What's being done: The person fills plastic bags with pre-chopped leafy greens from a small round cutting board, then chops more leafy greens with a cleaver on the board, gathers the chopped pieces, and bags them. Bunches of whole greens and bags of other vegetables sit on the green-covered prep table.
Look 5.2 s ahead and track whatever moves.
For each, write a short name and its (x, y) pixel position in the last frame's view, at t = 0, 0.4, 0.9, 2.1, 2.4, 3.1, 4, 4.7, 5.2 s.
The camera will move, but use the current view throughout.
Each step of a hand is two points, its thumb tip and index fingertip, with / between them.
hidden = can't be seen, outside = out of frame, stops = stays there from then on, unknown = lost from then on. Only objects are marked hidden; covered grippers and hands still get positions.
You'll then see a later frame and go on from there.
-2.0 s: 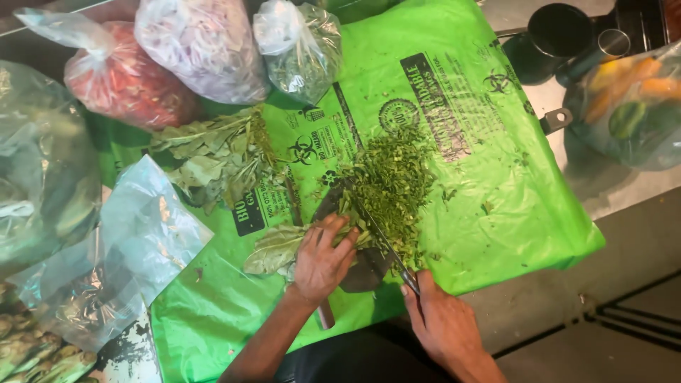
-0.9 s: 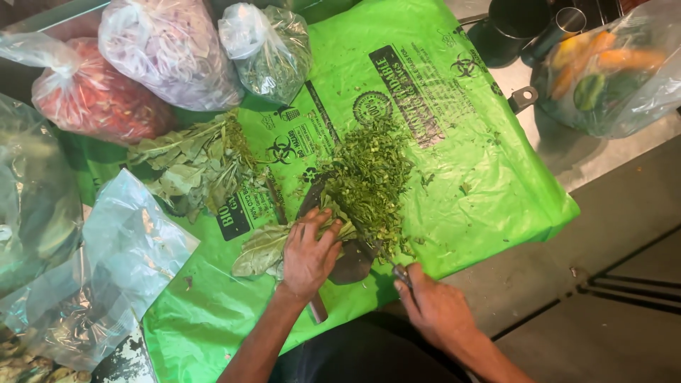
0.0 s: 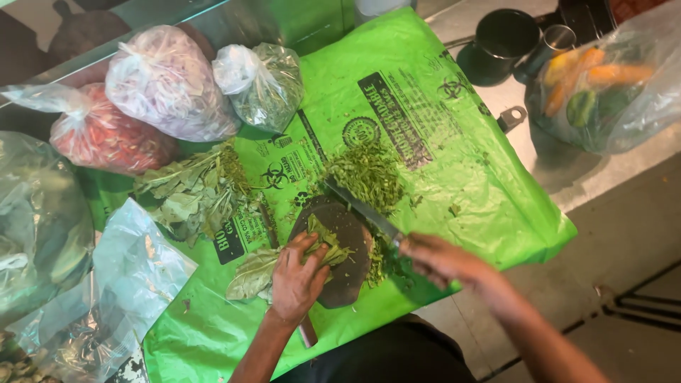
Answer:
long kitchen knife: (375, 218) (296, 217) (295, 219) (298, 209) (289, 222) (293, 217) (334, 204) (361, 263) (372, 262)
bunch of whole green leaves: (279, 265) (271, 270) (287, 252) (271, 268) (268, 266) (274, 258) (274, 256) (289, 255) (283, 253)
left hand: (325, 268)/(323, 247) (326, 271)/(324, 253) (326, 243)/(324, 243) (327, 269)/(318, 239) (331, 265)/(317, 246) (325, 262)/(324, 246) (319, 267)/(321, 249) (324, 265)/(326, 246) (325, 262)/(328, 244)
right hand: (403, 247)/(402, 256) (341, 263)/(329, 227) (341, 265)/(334, 232) (329, 269)/(326, 215) (330, 259)/(328, 228) (335, 253)/(335, 221) (355, 252)/(362, 227) (368, 294)/(377, 274) (390, 311)/(400, 294)

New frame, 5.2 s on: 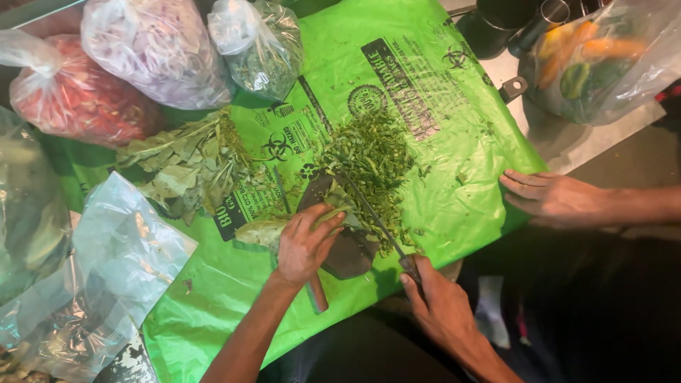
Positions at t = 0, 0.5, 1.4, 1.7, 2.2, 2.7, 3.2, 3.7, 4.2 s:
long kitchen knife: (385, 231) (375, 240) (380, 252) (370, 239) (374, 245) (361, 237) (365, 233) (374, 249) (361, 244)
bunch of whole green leaves: (293, 226) (289, 228) (284, 230) (282, 230) (283, 229) (278, 231) stops
right hand: (406, 279)/(415, 262) (390, 273)/(398, 263) (393, 289)/(404, 279) (389, 282)/(400, 271) (393, 284)/(403, 277) (374, 265)/(385, 258) (386, 281)/(396, 268) (394, 288)/(406, 281) (373, 269)/(384, 256)

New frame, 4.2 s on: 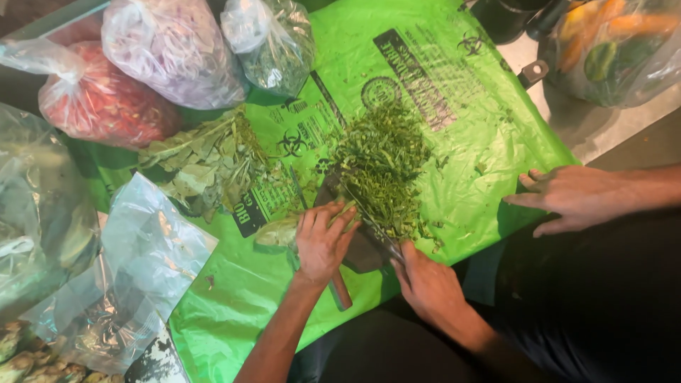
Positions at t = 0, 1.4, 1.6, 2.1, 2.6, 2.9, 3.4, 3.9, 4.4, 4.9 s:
long kitchen knife: (381, 238) (387, 246) (394, 238) (389, 202) (383, 227) (384, 226) (382, 225) (392, 236) (374, 225) (388, 226)
right hand: (394, 263)/(404, 250) (406, 279)/(416, 271) (410, 269)/(425, 262) (410, 248)/(424, 244) (404, 265)/(410, 251) (402, 256)/(416, 252) (408, 269)/(420, 263) (419, 277)/(433, 274) (392, 257)/(408, 255) (417, 280)/(426, 265)

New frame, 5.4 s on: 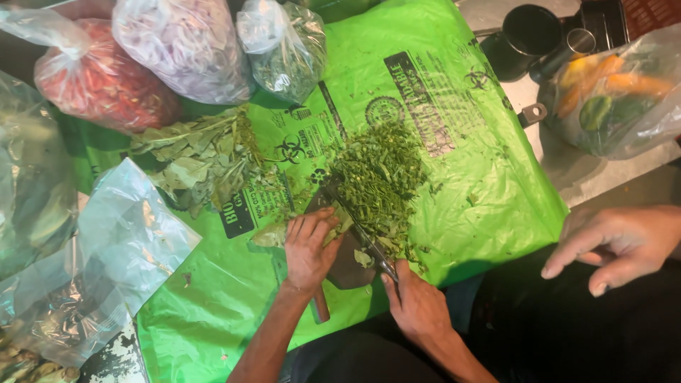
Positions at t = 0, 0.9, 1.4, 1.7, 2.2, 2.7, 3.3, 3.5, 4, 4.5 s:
long kitchen knife: (371, 245) (362, 244) (379, 245) (376, 244) (368, 238) (377, 242) (382, 255) (377, 245) (371, 254) (394, 210)
pile of chopped greens: (380, 178) (380, 178) (380, 178) (380, 178) (380, 178) (380, 178) (380, 178) (380, 178) (380, 178) (379, 164)
right hand: (387, 280)/(401, 277) (373, 273)/(386, 266) (399, 285)/(407, 270) (398, 285)/(410, 281) (388, 274)/(402, 269) (399, 281)/(410, 272) (400, 295)/(413, 290) (398, 287)/(410, 282) (387, 287)/(401, 283) (408, 233)/(415, 234)

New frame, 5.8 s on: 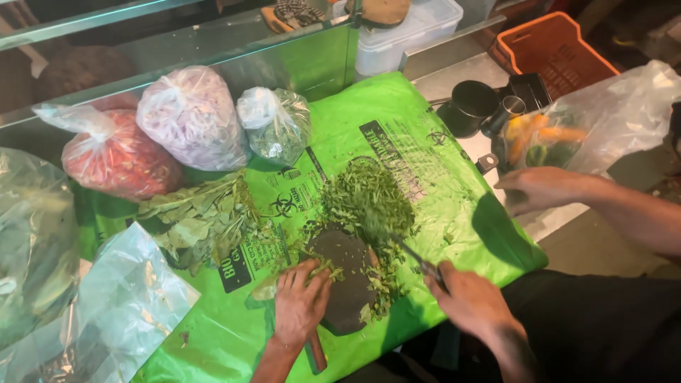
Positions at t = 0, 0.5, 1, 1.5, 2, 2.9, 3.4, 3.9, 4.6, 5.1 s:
long kitchen knife: (410, 251) (424, 257) (421, 290) (414, 297) (357, 288) (361, 296) (352, 286) (360, 295) (362, 297) (368, 314)
bunch of whole green leaves: (287, 280) (294, 273) (296, 264) (292, 266) (287, 268) (286, 270) (281, 275) (280, 278) stops
pile of chopped greens: (368, 202) (373, 208) (367, 211) (369, 208) (366, 218) stops
left hand: (328, 281)/(327, 270) (330, 279)/(334, 266) (327, 271)/(330, 259) (327, 273)/(331, 261) (325, 274)/(328, 263) (323, 272)/(325, 261) (320, 271)/(318, 264) (319, 274)/(318, 267) (315, 279)/(318, 267) (313, 278)/(313, 268)
right hand: (427, 274)/(444, 275) (441, 289)/(460, 286) (434, 331)/(449, 335) (430, 345)/(438, 340) (368, 327)/(380, 324) (375, 330)/(391, 326) (368, 326)/(384, 323) (381, 341)/(396, 339) (380, 338)/(395, 335) (390, 358)/(402, 350)

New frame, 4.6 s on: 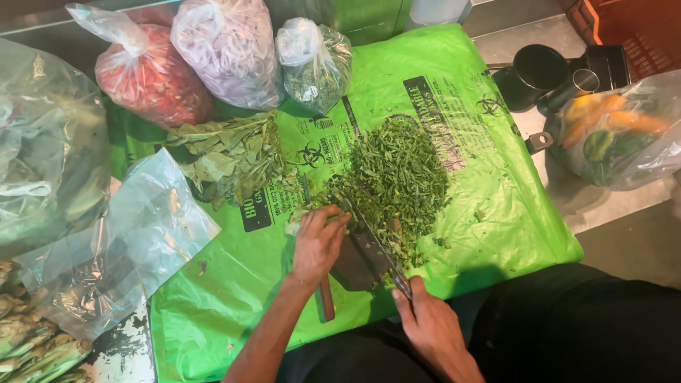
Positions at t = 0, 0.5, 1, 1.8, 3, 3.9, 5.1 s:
long kitchen knife: (384, 253) (387, 270) (378, 259) (383, 270) (377, 259) (379, 250) (386, 264)
left hand: (342, 227)/(346, 216) (340, 226)/(341, 216) (336, 229)/(341, 218) (338, 230)/(340, 219) (336, 231)/(334, 224) (342, 238)/(346, 228) (346, 240)/(345, 229)
right hand: (397, 294)/(412, 293) (405, 314)/(417, 308) (393, 298)/(404, 291) (403, 318)/(416, 313) (397, 302)/(409, 295) (395, 289)/(411, 289) (408, 312)/(421, 307)

